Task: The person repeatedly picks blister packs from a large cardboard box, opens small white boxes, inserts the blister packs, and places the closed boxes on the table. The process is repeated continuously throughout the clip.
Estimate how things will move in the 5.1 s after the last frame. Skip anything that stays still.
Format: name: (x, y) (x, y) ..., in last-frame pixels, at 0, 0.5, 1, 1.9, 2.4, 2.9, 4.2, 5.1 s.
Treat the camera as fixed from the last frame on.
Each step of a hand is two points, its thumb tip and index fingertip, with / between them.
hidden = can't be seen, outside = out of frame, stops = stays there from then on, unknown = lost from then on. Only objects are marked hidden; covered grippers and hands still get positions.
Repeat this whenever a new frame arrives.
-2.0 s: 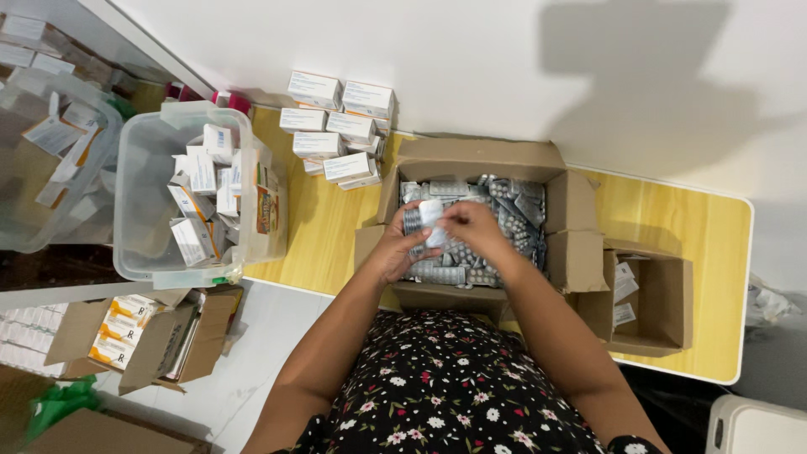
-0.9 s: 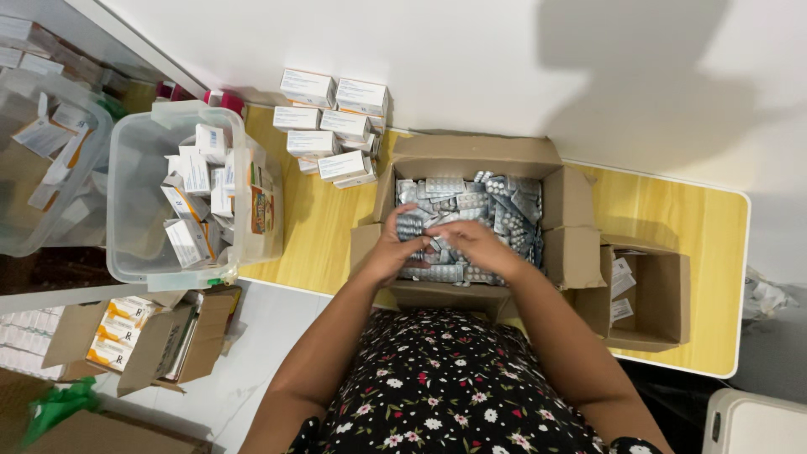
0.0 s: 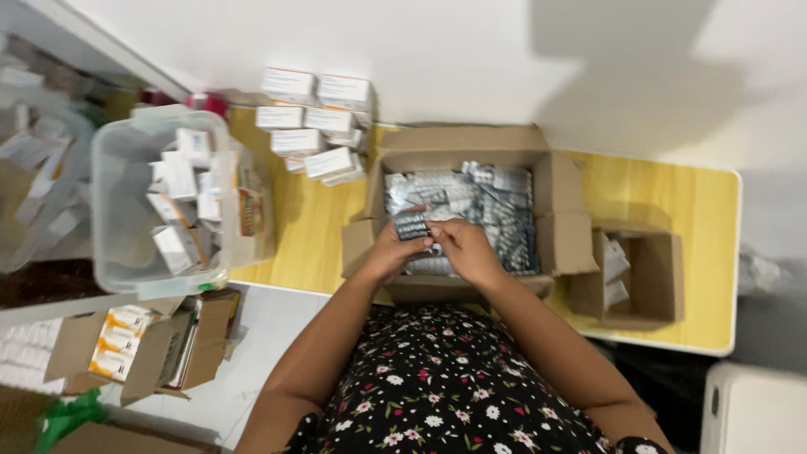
stack of silver blister packs: (414, 228) (423, 234) (419, 234) (399, 223) (396, 222) (386, 221) (425, 219) (462, 218)
small white and orange medicine box: (194, 146) (194, 146) (194, 146) (194, 146) (194, 146) (194, 146) (203, 157) (397, 239)
folded white paper leaflet: hidden (605, 253) (602, 228) hidden hidden hidden hidden hidden
left hand: (430, 240)/(425, 209) (439, 241)/(435, 206) (431, 235)/(430, 210) (417, 240)/(397, 207) (403, 242)/(379, 196) (386, 246)/(369, 194) (211, 174)/(176, 151) (396, 262)/(403, 211)
right hand: (432, 230)/(428, 224) (626, 240)/(634, 232) (603, 223)/(615, 228) (421, 222)/(412, 230) (400, 237)/(405, 225) (384, 239)/(389, 223) (423, 223)/(427, 213) (484, 229)/(453, 189)

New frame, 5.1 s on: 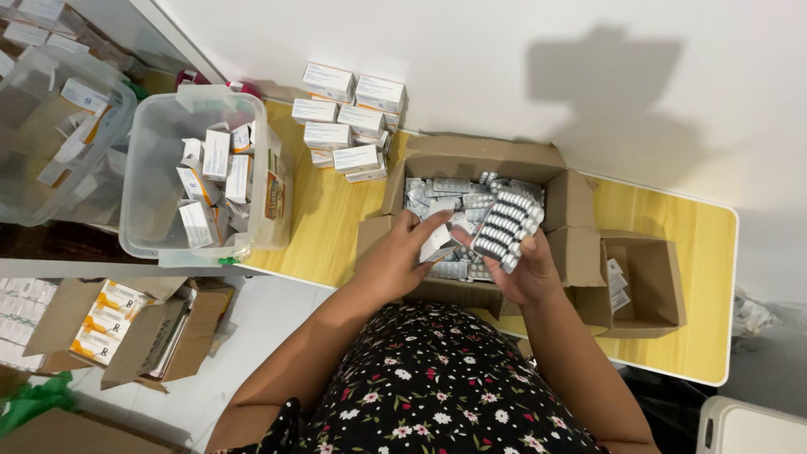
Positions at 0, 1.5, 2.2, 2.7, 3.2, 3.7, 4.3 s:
stack of silver blister packs: (507, 228) (483, 274) (477, 270) (475, 257) (485, 221) (491, 236) (476, 224)
small white and orange medicine box: (435, 243) (468, 240) (459, 231) (455, 222) (466, 220) (484, 233) (473, 226)
left hand: (431, 266)/(445, 217) (468, 256)/(480, 232) (462, 249)/(470, 214) (451, 242)/(460, 212) (469, 256)/(456, 198) (475, 254)/(465, 210) (472, 252)/(452, 220)
right hand: (529, 239)/(498, 201) (455, 290)/(507, 272) (452, 272)/(499, 261) (452, 264)/(496, 242) (466, 251)/(527, 203) (510, 228)/(521, 225) (493, 243)/(494, 222)

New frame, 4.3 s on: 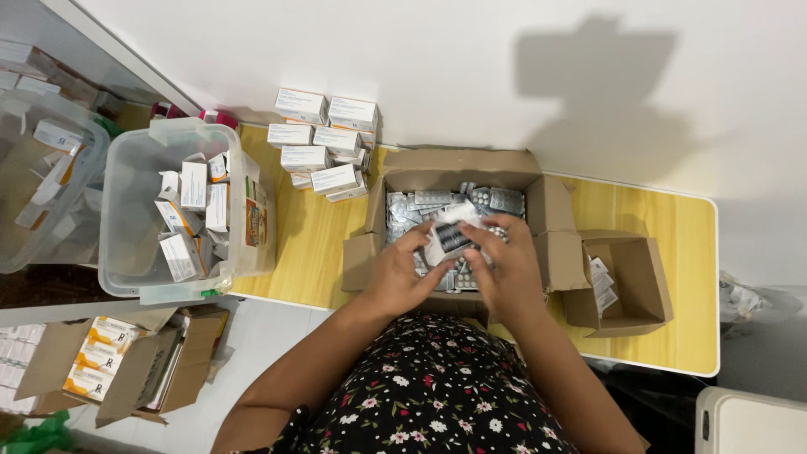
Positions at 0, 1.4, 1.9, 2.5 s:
small white and orange medicine box: (450, 237) (419, 266) (304, 134) (306, 139)
left hand: (451, 263)/(427, 233) (417, 279)/(422, 238) (308, 156)/(334, 135) (437, 260)/(440, 243)
right hand: (469, 254)/(468, 232) (430, 253)/(424, 247) (436, 266)/(436, 242) (479, 255)/(513, 220)

